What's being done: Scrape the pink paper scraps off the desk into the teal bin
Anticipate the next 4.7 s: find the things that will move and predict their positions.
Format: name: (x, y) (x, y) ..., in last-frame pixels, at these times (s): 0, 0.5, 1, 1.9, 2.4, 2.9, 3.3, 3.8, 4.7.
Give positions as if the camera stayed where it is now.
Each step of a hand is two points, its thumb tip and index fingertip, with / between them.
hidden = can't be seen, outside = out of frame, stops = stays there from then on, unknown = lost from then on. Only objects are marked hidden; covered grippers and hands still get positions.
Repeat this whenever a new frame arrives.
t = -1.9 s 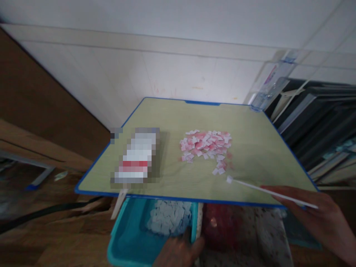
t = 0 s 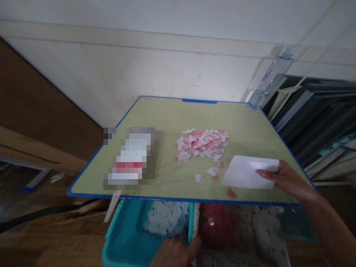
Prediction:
white scraper card: (251, 172) (268, 192) (249, 161) (283, 219) (268, 175) (255, 171) (253, 164) (220, 174) (240, 191)
small pale paper scrap: (198, 178) (198, 178) (198, 178) (198, 178) (198, 178) (198, 178) (198, 178) (194, 185) (186, 196)
right hand: (257, 173)/(251, 170) (271, 191)/(271, 188) (256, 162)/(251, 161) (287, 223)/(275, 219) (270, 181)/(266, 178) (261, 175)/(256, 174) (256, 170)/(251, 169) (224, 175)/(219, 176) (241, 196)/(229, 191)

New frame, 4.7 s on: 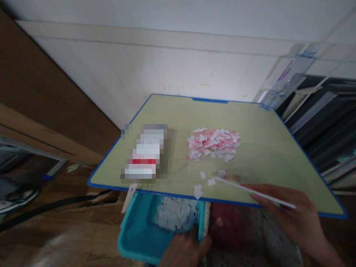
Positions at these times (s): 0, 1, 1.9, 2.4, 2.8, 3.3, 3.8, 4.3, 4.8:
white scraper card: (255, 193) (250, 195) (260, 208) (241, 185) (233, 196) (247, 208) (241, 212) (236, 196) (233, 189)
small pale paper scrap: (211, 182) (204, 184) (215, 190) (190, 186) (185, 195) stops
small pale paper scrap: (203, 175) (203, 175) (203, 175) (203, 175) (189, 190) (186, 187) stops
left hand: (197, 261)/(209, 245) (199, 261)/(209, 245) outside/(210, 244) (200, 263)/(209, 247) (203, 266)/(211, 245) outside/(211, 242) outside/(210, 246) outside/(209, 249) outside/(210, 246)
right hand: (256, 198)/(244, 192) (248, 202)/(238, 198) (266, 215)/(250, 207) (243, 192)/(233, 185) (235, 203)/(222, 200) (251, 217)/(240, 215) (247, 223)/(233, 220) (237, 203)/(227, 200) (235, 195)/(227, 191)

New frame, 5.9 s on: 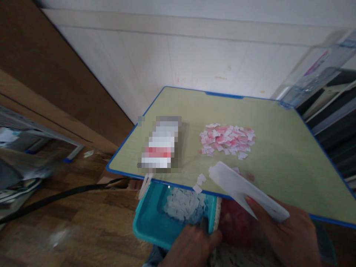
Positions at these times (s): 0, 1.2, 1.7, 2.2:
white scraper card: (248, 192) (224, 197) (219, 223) (216, 201)
left hand: outside/(220, 237) (215, 260)/(219, 241) (215, 260)/(218, 240) (217, 262)/(217, 241)
right hand: (250, 201)/(242, 200) (231, 200)/(217, 199) (234, 231)/(215, 221) (224, 204)/(208, 200)

